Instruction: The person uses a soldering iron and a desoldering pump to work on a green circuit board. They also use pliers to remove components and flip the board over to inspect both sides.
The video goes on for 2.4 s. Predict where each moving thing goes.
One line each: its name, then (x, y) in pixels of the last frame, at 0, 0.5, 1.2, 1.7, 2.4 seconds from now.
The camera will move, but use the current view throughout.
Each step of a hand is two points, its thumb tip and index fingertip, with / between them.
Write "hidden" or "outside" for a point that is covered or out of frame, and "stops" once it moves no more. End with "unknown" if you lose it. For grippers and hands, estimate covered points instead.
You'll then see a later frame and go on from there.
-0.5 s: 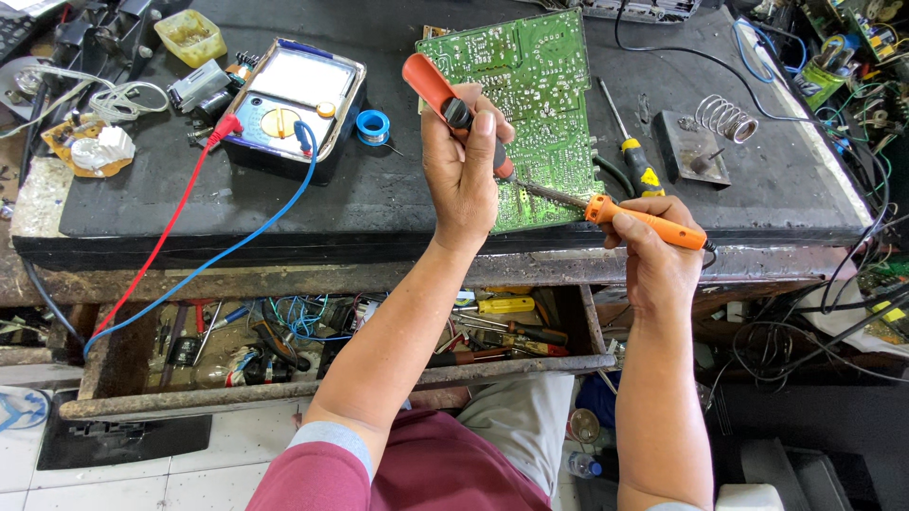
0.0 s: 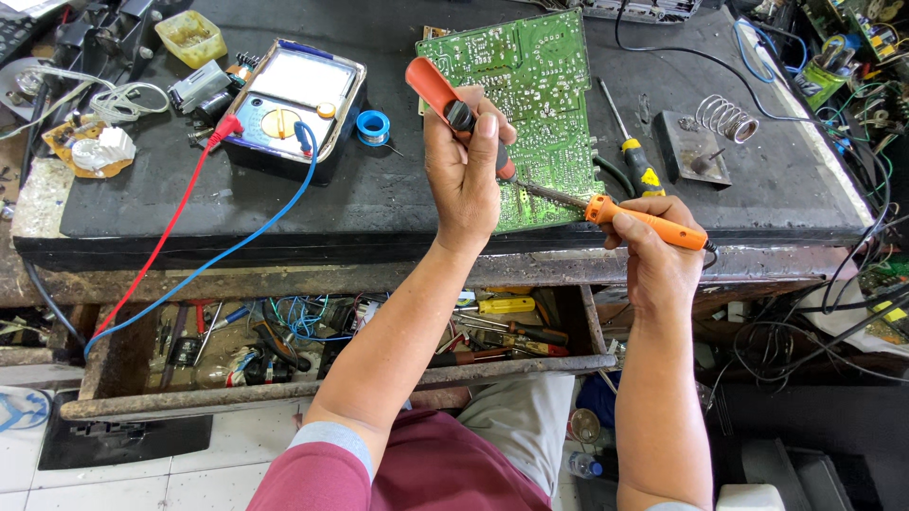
red and black desoldering pump: (459, 116) (485, 117) (459, 195) (473, 107) (465, 114)
orange soldering iron: (614, 214) (634, 215) (615, 221) stops
left hand: (485, 121)/(483, 100) (515, 140)/(522, 127) (463, 179)/(491, 194) (500, 116)/(499, 105) (491, 121)/(488, 104)
right hand: (621, 219)/(625, 214) (640, 212)/(649, 207) (619, 220)/(633, 213) (615, 225)/(627, 221) (619, 224)/(627, 220)

